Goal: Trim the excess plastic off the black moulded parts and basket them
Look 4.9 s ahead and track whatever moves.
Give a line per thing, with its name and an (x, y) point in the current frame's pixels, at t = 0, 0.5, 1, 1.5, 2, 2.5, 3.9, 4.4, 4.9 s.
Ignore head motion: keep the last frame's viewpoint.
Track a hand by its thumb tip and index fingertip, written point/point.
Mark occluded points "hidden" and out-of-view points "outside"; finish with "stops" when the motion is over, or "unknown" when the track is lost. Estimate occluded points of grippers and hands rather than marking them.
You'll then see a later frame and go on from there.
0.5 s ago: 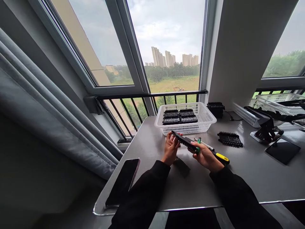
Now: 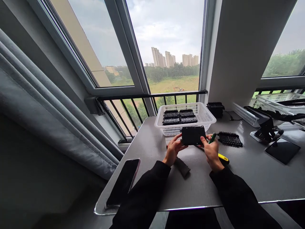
black moulded plastic plate: (193, 135) (187, 132) (194, 136) (197, 137) (188, 134) (191, 135) (191, 134) (192, 134) (189, 136)
green lighter: (212, 138) (203, 146) (194, 154) (195, 153) (200, 149) (200, 150) (207, 140) (208, 139) (204, 141)
left hand: (181, 141)/(182, 135) (182, 141)/(178, 136) (187, 144)/(184, 138) (188, 146)/(186, 140) (181, 142)/(177, 138) (183, 143)/(180, 138) unknown
right hand: (200, 137)/(208, 140) (198, 138)/(198, 143) (190, 146)/(193, 154) (191, 145)/(194, 152) (200, 140)/(201, 148) (199, 142)/(201, 148) (198, 137)/(203, 141) (200, 136)/(204, 141) (196, 138)/(197, 140)

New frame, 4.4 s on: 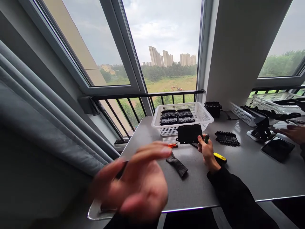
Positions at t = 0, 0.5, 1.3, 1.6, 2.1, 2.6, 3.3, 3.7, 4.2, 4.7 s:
black moulded plastic plate: (190, 134) (187, 135) (181, 134) (180, 132) (181, 132) (178, 132) (176, 131) (183, 139) (187, 136) (184, 138)
green lighter: (206, 139) (203, 141) (197, 159) (199, 160) stops
flat file with yellow and black handle: (214, 155) (214, 155) (214, 155) (203, 150) (204, 148) (207, 150) (212, 135) (200, 135) (204, 135) (201, 134)
left hand: (159, 142)/(153, 131) (178, 136)/(177, 132) (174, 135)/(170, 131) (174, 134)/(170, 131) (174, 135)/(170, 131) (172, 135)/(168, 132) (173, 138)/(168, 138) (170, 143)/(172, 146) (180, 146)/(177, 139) (180, 139)/(177, 136)
right hand: (198, 135)/(202, 140) (194, 138)/(195, 140) (198, 158)/(196, 152) (209, 154)/(207, 148) (206, 152)/(205, 147) (211, 154)/(209, 152) (207, 139)/(207, 142) (192, 135)/(195, 137) (197, 135)/(200, 139) (195, 136)/(197, 138)

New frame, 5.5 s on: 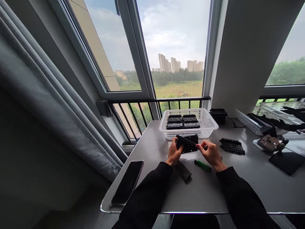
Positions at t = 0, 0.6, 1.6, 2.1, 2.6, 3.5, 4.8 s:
flat file with yellow and black handle: (199, 146) (195, 147) (199, 146) (202, 143) (206, 142) stops
right hand: (197, 144)/(202, 150) (196, 145)/(202, 151) (200, 143)/(206, 151) (203, 142)/(208, 150) (205, 141)/(210, 149) (203, 142)/(209, 150) (200, 142)/(201, 141)

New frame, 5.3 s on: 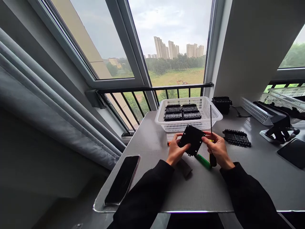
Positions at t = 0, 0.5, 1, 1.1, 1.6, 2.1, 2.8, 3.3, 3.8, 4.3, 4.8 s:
black moulded plastic plate: (192, 140) (186, 141) (189, 142) (188, 142) (186, 141) (185, 141) (183, 140) (191, 143) (189, 141) stops
flat file with yellow and black handle: (212, 137) (213, 136) (194, 145) (196, 143) (197, 142) (194, 145) (203, 145) (206, 134) (202, 139) (206, 137) (210, 136)
left hand: (191, 145)/(184, 138) (185, 139)/(179, 139) (188, 144)/(181, 144) (187, 143)/(180, 144) (185, 141)/(178, 143) (186, 142)/(179, 144) (179, 137)/(170, 134) (189, 142)/(182, 135) (186, 141)/(179, 137) stops
right hand: (202, 138)/(202, 133) (215, 132)/(208, 142) (194, 146)/(200, 156) (196, 144)/(202, 154) (198, 143)/(202, 153) (194, 146)/(201, 156) (194, 145)/(197, 149) (200, 133)/(200, 134) (201, 137)/(204, 143) (204, 136)/(210, 145) (208, 133)/(214, 143)

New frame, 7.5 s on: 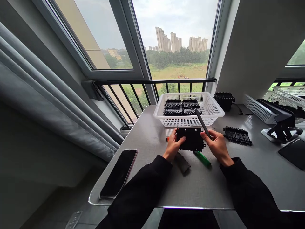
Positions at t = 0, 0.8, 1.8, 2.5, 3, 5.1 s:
black moulded plastic plate: (190, 139) (193, 141) (185, 138) (184, 139) (183, 137) (188, 130)
flat file with yellow and black handle: (208, 135) (210, 134) (197, 139) (201, 137) (205, 134) (202, 141)
left hand: (188, 137)/(183, 132) (190, 140)/(182, 135) (186, 138)/(182, 135) (184, 138)/(180, 136) (183, 137)/(179, 134) (178, 131)/(177, 129)
right hand: (201, 135)/(201, 138) (201, 134)/(200, 134) (194, 141)/(196, 145) (196, 139)/(198, 143) (202, 134)/(202, 140) (196, 140)/(202, 149)

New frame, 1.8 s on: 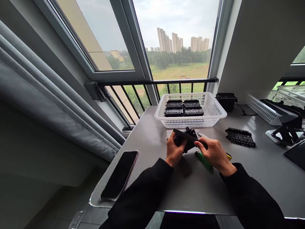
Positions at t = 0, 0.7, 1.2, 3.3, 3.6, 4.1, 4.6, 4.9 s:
black moulded plastic plate: (186, 140) (185, 140) (184, 138) (189, 131) (184, 130) (183, 132) stops
flat file with yellow and black handle: (198, 141) (203, 139) (207, 136) (203, 143) (205, 143) (214, 140) stops
left hand: (187, 140)/(183, 137) (185, 139)/(181, 137) (185, 138)/(180, 136) (179, 133)/(178, 130) (181, 132)/(175, 129) (177, 130)/(173, 128) stops
right hand: (196, 143)/(198, 147) (198, 141)/(200, 145) (203, 136)/(204, 141) (198, 142)/(204, 150) (200, 141)/(206, 149) (207, 137)/(215, 148) stops

